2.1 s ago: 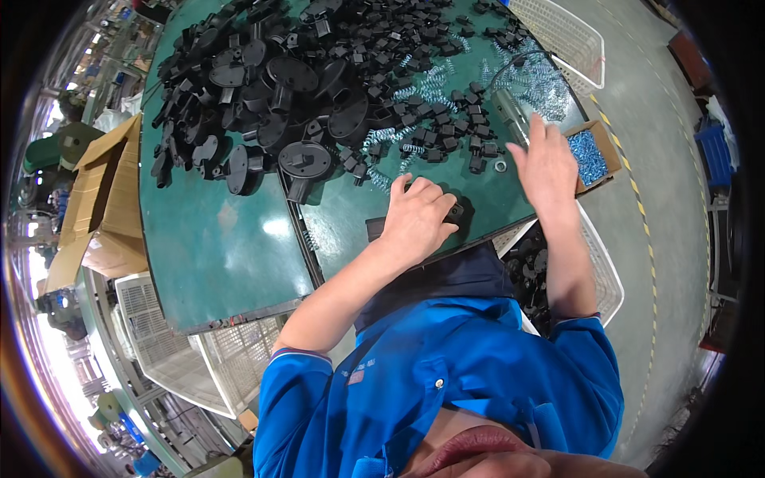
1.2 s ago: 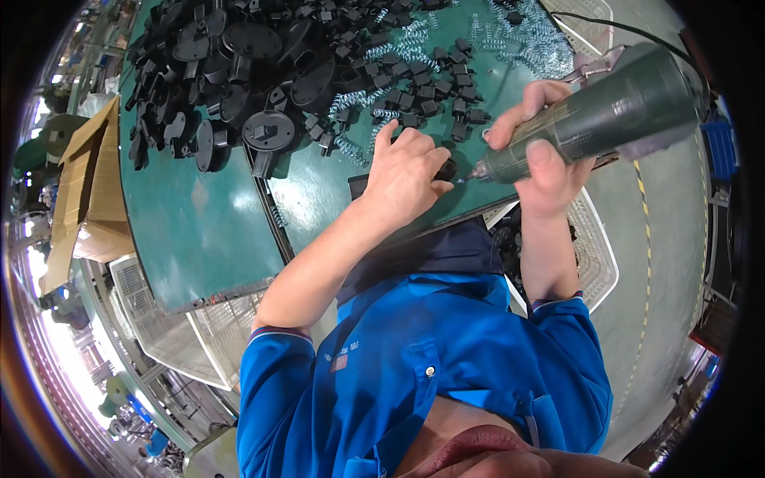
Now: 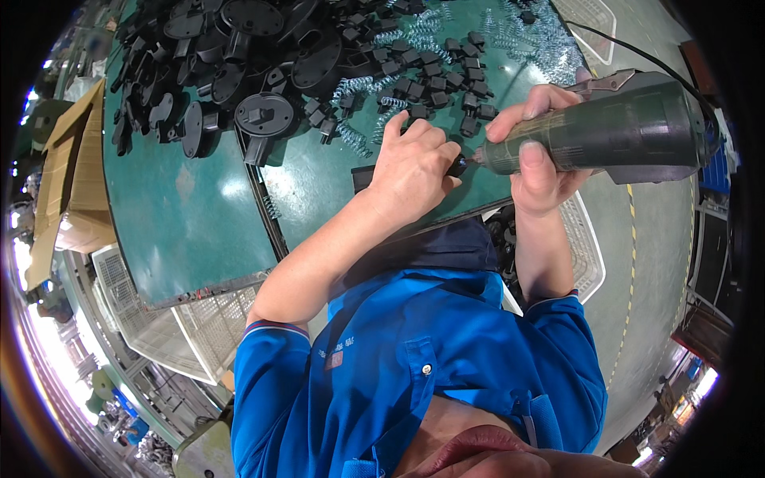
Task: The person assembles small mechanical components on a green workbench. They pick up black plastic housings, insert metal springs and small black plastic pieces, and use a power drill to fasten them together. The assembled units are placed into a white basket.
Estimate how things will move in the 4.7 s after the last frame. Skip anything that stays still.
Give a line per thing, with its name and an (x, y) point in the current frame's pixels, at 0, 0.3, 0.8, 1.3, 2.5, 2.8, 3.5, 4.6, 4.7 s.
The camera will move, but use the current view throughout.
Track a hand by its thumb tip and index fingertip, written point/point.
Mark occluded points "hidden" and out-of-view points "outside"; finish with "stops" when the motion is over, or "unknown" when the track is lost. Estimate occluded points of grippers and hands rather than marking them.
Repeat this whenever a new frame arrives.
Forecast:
dark green electric screwdriver: (598, 131) (584, 133) (571, 130) (566, 61) (517, 85) (517, 85) (517, 85) (538, 103) (537, 111)
black oval plastic housing: (412, 172) (411, 171) (414, 170) (411, 170) (510, 263) (491, 264) (523, 247) hidden hidden
left hand: (446, 185)/(454, 153) (449, 178)/(449, 153) (452, 180)/(452, 156) (445, 177)/(449, 147) (501, 211)/(526, 213) (479, 219)/(508, 220) (531, 237)/(531, 213) (550, 163)/(569, 157) (496, 125)/(509, 114)
right hand: (516, 150)/(552, 93) (466, 161)/(508, 89) (461, 161)/(504, 86) (541, 56)/(550, 21) (548, 206)/(509, 189) (553, 189)/(533, 168) (585, 121)/(588, 121) (563, 217)/(560, 208) (570, 221)/(567, 215)

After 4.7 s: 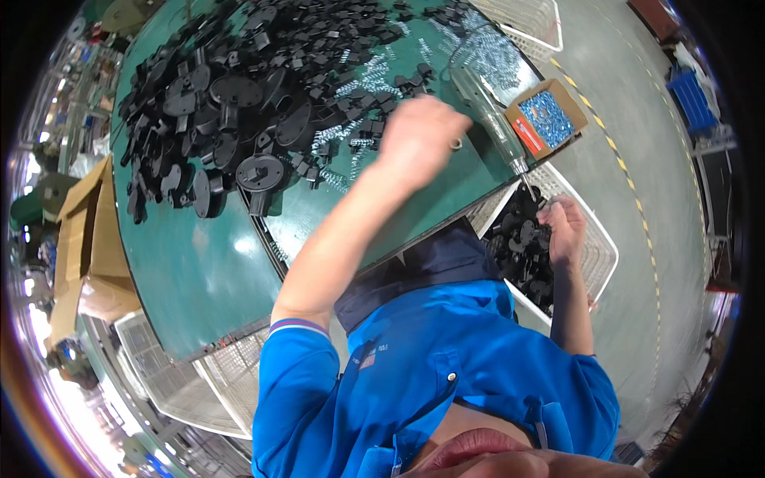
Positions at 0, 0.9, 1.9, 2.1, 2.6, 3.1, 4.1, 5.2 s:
black oval plastic housing: (259, 174) (259, 174) (259, 174) (259, 174) (259, 174) (259, 174) (259, 174) (284, 264)
small black plastic plug: hidden hidden hidden hidden (397, 206) (401, 218) (368, 236) (350, 213)
small metal coil spring: hidden hidden hidden hidden (359, 216) (389, 224) hidden hidden
left hand: (452, 138)/(460, 124) (273, 216)/(268, 203) (334, 247)/(335, 236) (335, 230)/(339, 219) (347, 226)/(348, 219) (382, 226)/(384, 215) (353, 230)/(371, 240) (285, 298)/(266, 285)
right hand: (554, 204)/(550, 200) (543, 199)/(532, 200) (518, 177)/(524, 161) (395, 158)/(392, 147) (392, 216)/(386, 196) (404, 230)/(397, 203) (370, 242)/(362, 225) (346, 213)/(340, 211)

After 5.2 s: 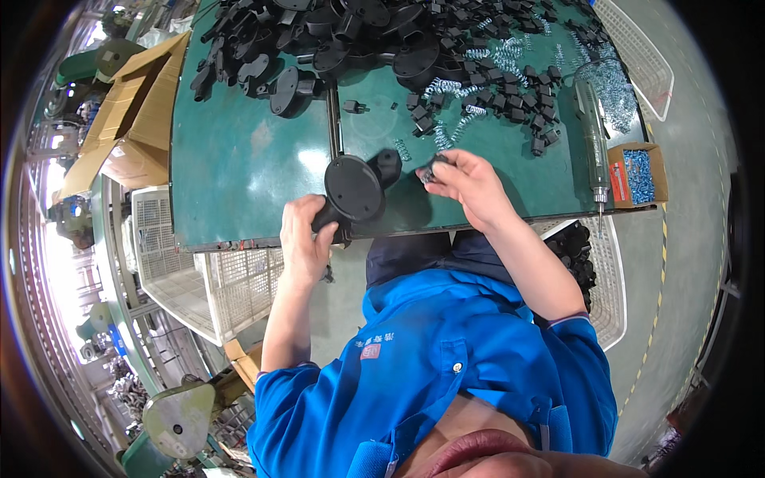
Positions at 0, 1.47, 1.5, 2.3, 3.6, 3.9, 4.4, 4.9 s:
dark green electric screwdriver: (592, 137) (592, 137) (592, 137) (592, 137) (633, 157) (620, 149) (615, 149) (608, 157)
black oval plastic housing: (354, 189) (481, 214) (482, 215) (458, 187) stops
small black plastic plug: (438, 168) (511, 194) (512, 195) (489, 184) (497, 187) stops
left hand: (335, 223)/(322, 202) (481, 199)/(490, 173) (483, 201)/(491, 175) (480, 202)/(486, 172) (484, 202)/(491, 178) stops
right hand: (435, 166)/(428, 162) (509, 207)/(519, 183) (512, 209)/(522, 186) (500, 193)/(510, 190) (564, 181)/(586, 126) (549, 160)/(581, 115) (546, 162)/(576, 116) (506, 181)/(538, 120)

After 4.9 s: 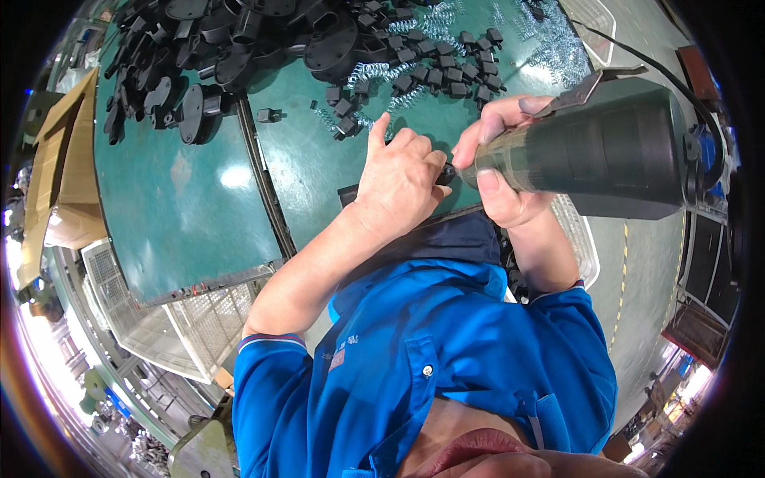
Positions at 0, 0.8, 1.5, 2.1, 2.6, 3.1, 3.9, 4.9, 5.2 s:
dark green electric screwdriver: (586, 146) (580, 66) (502, 74) (502, 74) (502, 74) (501, 69) (546, 120) (548, 110) (548, 110)
black oval plastic housing: (400, 185) (401, 181) (425, 233) (556, 259) hidden hidden hidden hidden hidden
left hand: (439, 189)/(435, 163) (435, 189)/(434, 161) (419, 156)/(468, 176) (566, 271)/(561, 231) (439, 248)/(445, 229) (503, 106)/(522, 98) (533, 148)/(567, 132) (410, 156)/(414, 149) (402, 106)/(393, 96)
right hand: (463, 185)/(495, 105) (525, 83)/(532, 37) (507, 155)/(441, 141) (624, 204)/(626, 186) (601, 131)/(601, 130) (581, 136)/(583, 125) (582, 214)/(581, 206) (565, 203)/(569, 197) (571, 209)/(583, 200)

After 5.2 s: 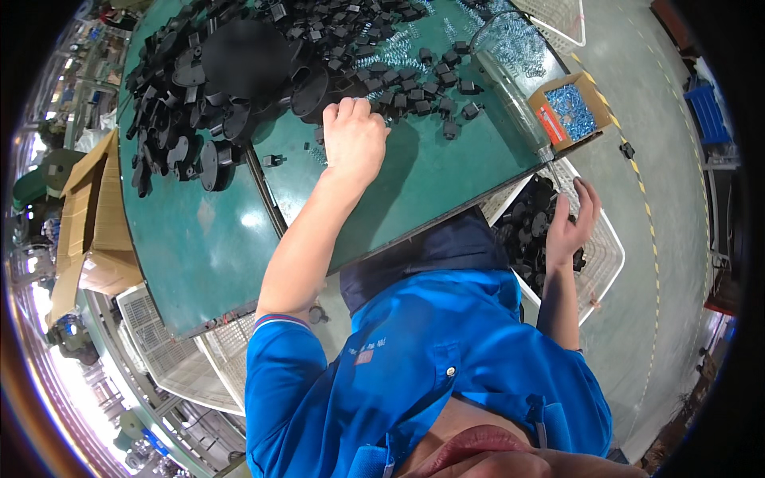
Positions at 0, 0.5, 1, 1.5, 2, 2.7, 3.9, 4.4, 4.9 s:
black oval plastic housing: (311, 92) (311, 92) (311, 92) (311, 92) (311, 92) (311, 92) (311, 92) (289, 87) (342, 201)
small black plastic plug: (451, 129) (451, 129) (436, 139) (421, 149) (411, 173) (432, 185) (373, 145) (335, 159) (393, 141)
small metal coil spring: hidden hidden hidden (338, 164) (381, 180) hidden hidden hidden hidden
left hand: (383, 133)/(373, 127) (398, 196)/(390, 188) (363, 169)/(345, 148) (324, 163)/(322, 157) (369, 187)/(366, 176) (414, 188)/(418, 183) (325, 153)/(316, 128) (270, 85)/(256, 64) (348, 206)/(324, 167)
right hand: (562, 193)/(572, 181) (398, 187)/(413, 184) (442, 135)/(454, 119) (422, 158)/(418, 140) (407, 184)/(403, 161) (425, 199)/(434, 171) (367, 161)/(371, 143) (329, 172)/(328, 154) (391, 155)/(392, 137)

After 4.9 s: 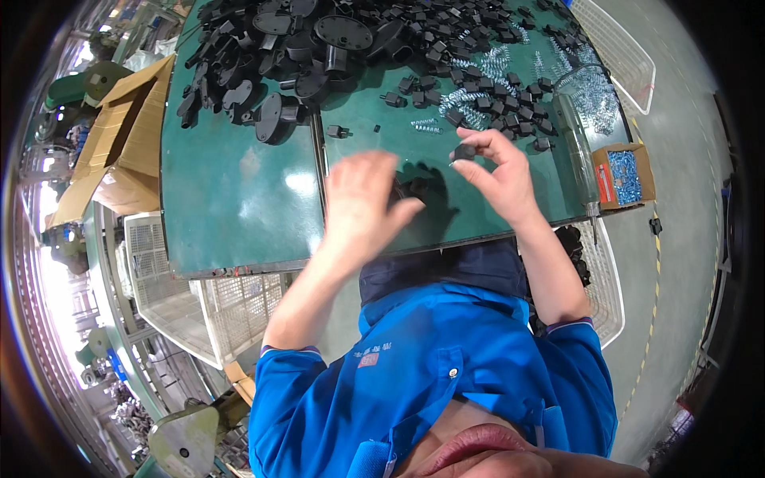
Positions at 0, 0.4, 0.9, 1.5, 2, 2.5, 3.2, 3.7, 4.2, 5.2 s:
dark green electric screwdriver: (575, 152) (575, 152) (575, 152) (575, 152) (575, 152) (570, 138) (610, 157) (588, 150) (580, 155) (561, 115)
black oval plastic housing: (397, 194) (420, 212) (435, 219) (460, 210) (457, 190) (440, 192) (440, 194) (442, 194) (441, 195) (495, 239)
small black plastic plug: (464, 152) (466, 177) (463, 191) (484, 179) (473, 185) (472, 185) (485, 190) (487, 190) (489, 190) (523, 201)
left hand: (400, 200)/(389, 156) (418, 186)/(429, 166) (437, 206)/(441, 171) (465, 189)/(465, 164) (473, 208)/(474, 179) (467, 203)/(472, 175) (471, 206)/(478, 180) (474, 207)/(477, 182) (478, 205)/(478, 183) (498, 177)/(524, 201)
right hand: (458, 164)/(463, 148) (453, 187)/(469, 166) (464, 206)/(471, 178) (474, 190)/(484, 169) (484, 198)/(497, 192) (565, 176)/(588, 158) (547, 170)/(573, 130) (518, 161)/(557, 117) (489, 173)/(527, 121) (554, 149)/(578, 117)

